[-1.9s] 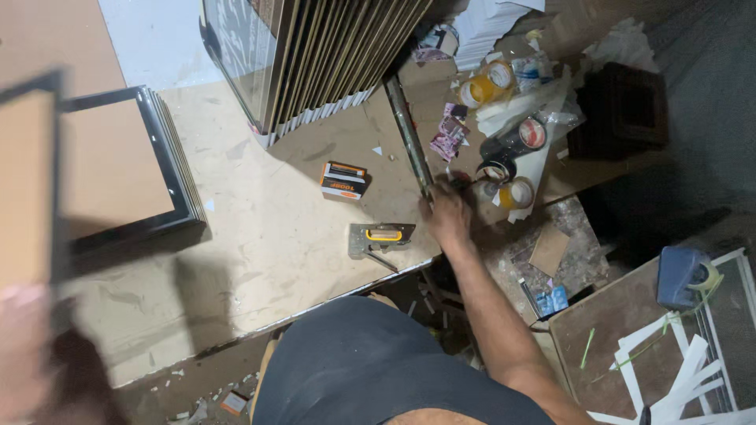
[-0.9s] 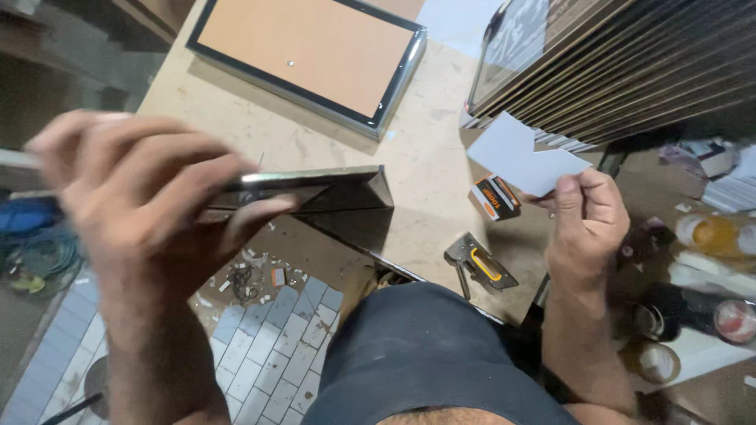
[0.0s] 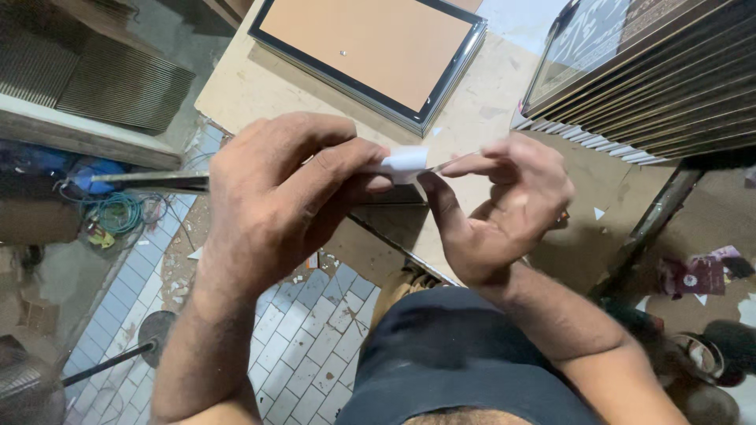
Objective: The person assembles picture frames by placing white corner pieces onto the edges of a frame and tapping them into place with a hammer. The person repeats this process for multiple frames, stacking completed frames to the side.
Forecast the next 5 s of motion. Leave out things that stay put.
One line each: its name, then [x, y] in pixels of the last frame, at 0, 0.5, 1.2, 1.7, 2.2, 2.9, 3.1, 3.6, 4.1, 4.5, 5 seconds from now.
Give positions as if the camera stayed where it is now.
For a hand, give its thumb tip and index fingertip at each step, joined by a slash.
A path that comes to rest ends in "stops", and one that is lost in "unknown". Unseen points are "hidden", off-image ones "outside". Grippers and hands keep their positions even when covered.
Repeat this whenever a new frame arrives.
black picture frame with brown backing: [278, 185] [302, 231] [332, 194] [337, 206] [341, 215] [341, 209] [330, 195] [374, 211] [360, 198] [337, 165] [337, 170]
metal and yellow staple gun: [513, 272] [513, 272] [513, 272] [489, 263] [478, 256] [490, 252] [521, 254] stops
white paper corner piece: [405, 161] [402, 278] [435, 239] [438, 239] [438, 242] [442, 241] [447, 240] [459, 227] hidden hidden hidden
white paper corner piece: hidden hidden hidden hidden hidden hidden hidden hidden hidden [507, 198] [469, 187]
left hand: [387, 183]/[372, 150] [381, 292]/[372, 254] [414, 263]/[422, 234] [449, 254]/[446, 225] [449, 249]/[447, 222] [388, 230]/[348, 205] [324, 228]/[282, 217] [325, 195]/[328, 198] [439, 232]/[439, 213] [460, 204]/[464, 170] [449, 190]/[455, 173]
right hand: [436, 181]/[466, 164] [390, 297]/[409, 260] [443, 251]/[429, 237] [465, 272]/[468, 238] [464, 260]/[483, 260] [469, 267]/[493, 247] [447, 271]/[448, 242] [664, 237]/[686, 236] [718, 272]/[723, 270] [508, 227]/[519, 222] [468, 205]/[479, 209]

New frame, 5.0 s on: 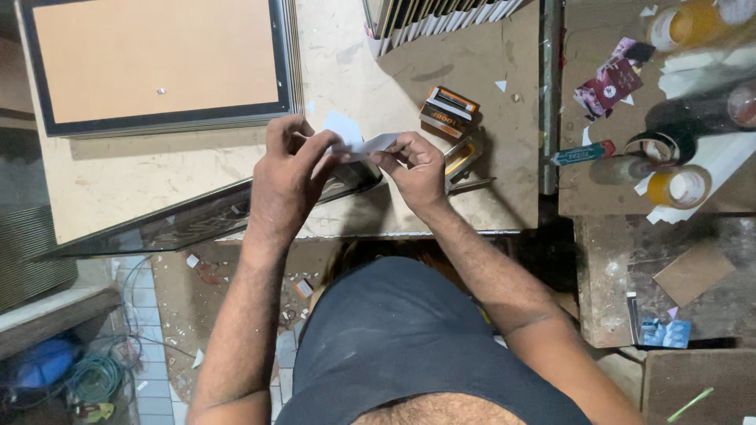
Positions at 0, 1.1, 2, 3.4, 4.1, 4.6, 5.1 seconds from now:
black picture frame with brown backing: [207, 216] [224, 237] [247, 219] [251, 225] [258, 283] [253, 208] [149, 171]
metal and yellow staple gun: [461, 162] [461, 162] [442, 175] [459, 179] stops
white paper corner piece: hidden [342, 149] [332, 111] [323, 113] [241, 209] hidden hidden
white paper corner piece: [358, 139] [369, 219] [386, 202] [376, 213] [353, 165] hidden hidden
left hand: [337, 156]/[328, 136] [268, 251]/[280, 228] [396, 216]/[397, 184] [184, 260]/[155, 249] [225, 323]/[209, 324] [224, 244]/[202, 221] [199, 112]/[124, 90]
right hand: [374, 155]/[386, 152] [383, 218]/[375, 213] [442, 212]/[442, 168] [381, 230]/[369, 195] [382, 184]/[370, 154] [592, 88]/[604, 81] [499, 36]/[502, 24]

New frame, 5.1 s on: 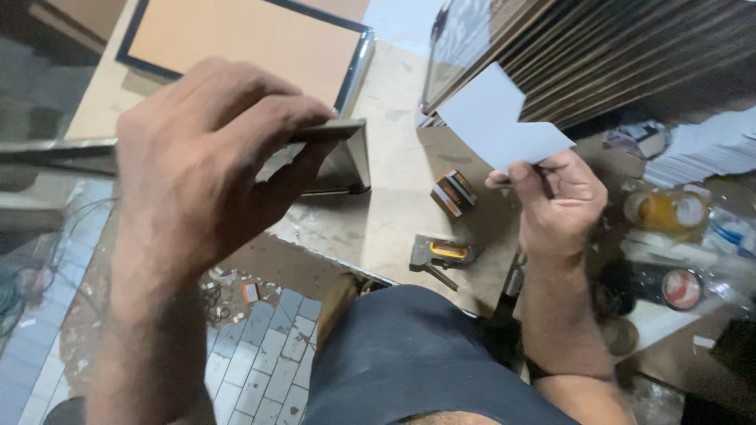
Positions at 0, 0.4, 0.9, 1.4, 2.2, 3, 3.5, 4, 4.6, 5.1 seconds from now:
black picture frame with brown backing: [283, 159] [233, 153] [143, 160] [245, 239] [251, 229] [269, 245] [275, 247] [277, 246] [299, 229] [244, 206]
metal and yellow staple gun: [443, 254] [443, 254] [443, 254] [443, 254] [443, 254] [419, 264] [377, 270] [400, 252] [443, 242] [443, 242]
white paper corner piece: hidden hidden hidden hidden [145, 204] hidden hidden hidden hidden [114, 175]
white paper corner piece: [499, 120] [331, 109] [326, 133] [331, 251] [364, 260] [367, 254] [369, 256] [373, 256] [395, 244] hidden
left hand: [330, 138]/[304, 111] [310, 137]/[259, 46] [316, 161]/[304, 107] [227, 247]/[194, 211] [336, 298]/[349, 265] [377, 263]/[370, 244] [379, 268]/[371, 246] [267, 255]/[214, 252] [274, 220]/[264, 217] [383, 250]/[378, 232]
right hand: [520, 169]/[524, 161] [373, 141]/[391, 116] [355, 148]/[375, 131] [328, 266]/[342, 230] [374, 265]/[359, 258] [425, 281]/[430, 257] [379, 272]/[403, 269] [395, 277]/[403, 248] [551, 208]/[576, 204] [583, 222]/[593, 217]

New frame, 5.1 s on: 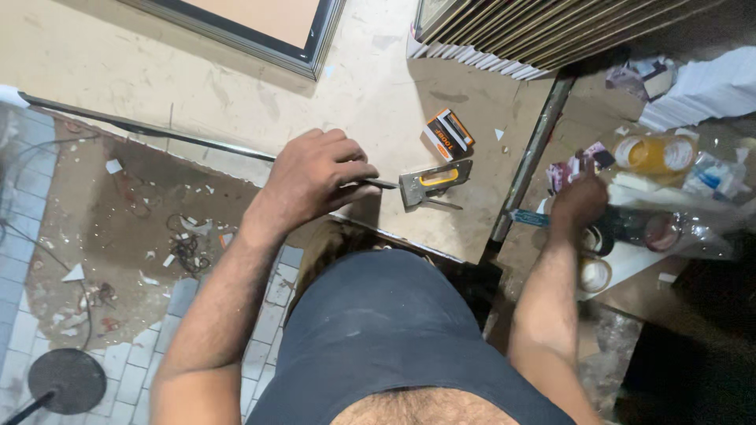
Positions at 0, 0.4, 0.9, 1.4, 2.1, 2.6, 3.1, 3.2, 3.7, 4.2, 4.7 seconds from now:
black picture frame with brown backing: [201, 142] [217, 119] [222, 119] [230, 144] [274, 177] [270, 175] [268, 178] [267, 178] [272, 176] [270, 180] [515, 46]
metal and yellow staple gun: [433, 183] [433, 183] [433, 183] [433, 183] [433, 183] [460, 182] [422, 226] [422, 225] [437, 224] [454, 212] [454, 212]
white paper corner piece: [12, 96] [34, 48] [42, 48] [49, 80] [161, 247] [185, 246] [183, 248] [183, 249] [187, 244] [186, 260] [323, 181]
white paper corner piece: hidden hidden hidden hidden [158, 131] [154, 136] [153, 138] [154, 139] [153, 135] [145, 141] [200, 33]
white paper corner piece: hidden [427, 142] [399, 140] [405, 177] [404, 211] [413, 206] [414, 208] [414, 208] [411, 203] [402, 203] [478, 113]
left hand: [371, 195]/[365, 173] [386, 163]/[388, 124] [379, 148]/[386, 124] [396, 185]/[398, 164] [322, 223]/[346, 199] [417, 221]/[427, 191] [412, 223]/[424, 195] [412, 224]/[423, 195] [396, 207]/[399, 169] [150, 166]/[167, 177] [248, 181]/[251, 130]
right hand: [577, 163]/[587, 158] [433, 174]/[443, 169] [396, 160]/[411, 158] [392, 183]/[410, 171] [411, 223]/[404, 211] [429, 224]/[439, 197] [424, 241]/[439, 239] [420, 237]/[436, 237] [422, 229]/[447, 224] [391, 195]/[409, 209] [514, 107]/[543, 76]

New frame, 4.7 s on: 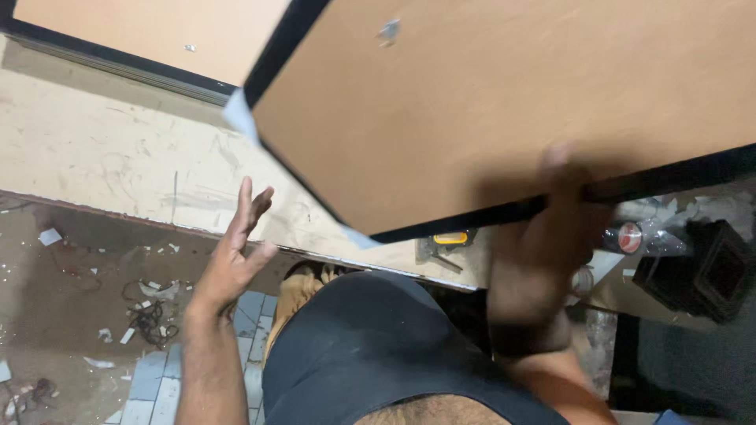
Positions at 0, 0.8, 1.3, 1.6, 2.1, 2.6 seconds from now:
black picture frame with brown backing: [496, 100] outside outside outside outside outside
white paper corner piece: [358, 238] [412, 91] [399, 95] [399, 95] [408, 97] hidden
white paper corner piece: [459, 153] outside outside outside outside outside
left hand: [259, 242]/[245, 188] [309, 253]/[272, 202] [291, 248]/[267, 213] [367, 138]/[359, 116] outside [484, 91]/outside
right hand: [549, 167]/[555, 137] outside [467, 134]/[502, 119] [452, 142]/[497, 122] [448, 152]/[503, 121] [445, 158]/[496, 128]

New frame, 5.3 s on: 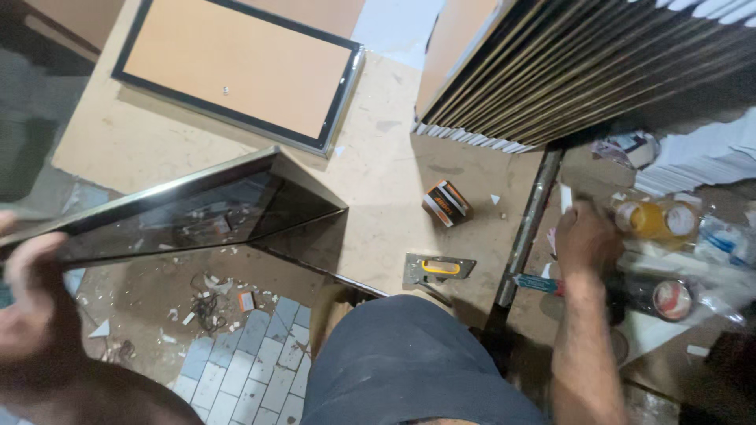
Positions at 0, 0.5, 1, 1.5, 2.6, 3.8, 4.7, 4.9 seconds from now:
black picture frame with brown backing: hidden [240, 221] [248, 221] [67, 315] [239, 232] [234, 241] [257, 253] [275, 232]
metal and yellow staple gun: [437, 270] [437, 270] [437, 270] [437, 270] [437, 270] [352, 274] [442, 254] [442, 254]
white paper corner piece: [566, 198] [277, 158] [262, 159] [283, 232] [352, 254] [351, 259] [367, 246] [370, 242]
right hand: [567, 205]/[573, 204] [334, 181]/[345, 157] [317, 188]/[335, 163] [299, 252]/[316, 213] [358, 265]/[340, 259] [363, 278]/[385, 272] [394, 254]/[397, 228] [520, 216]/[531, 213]

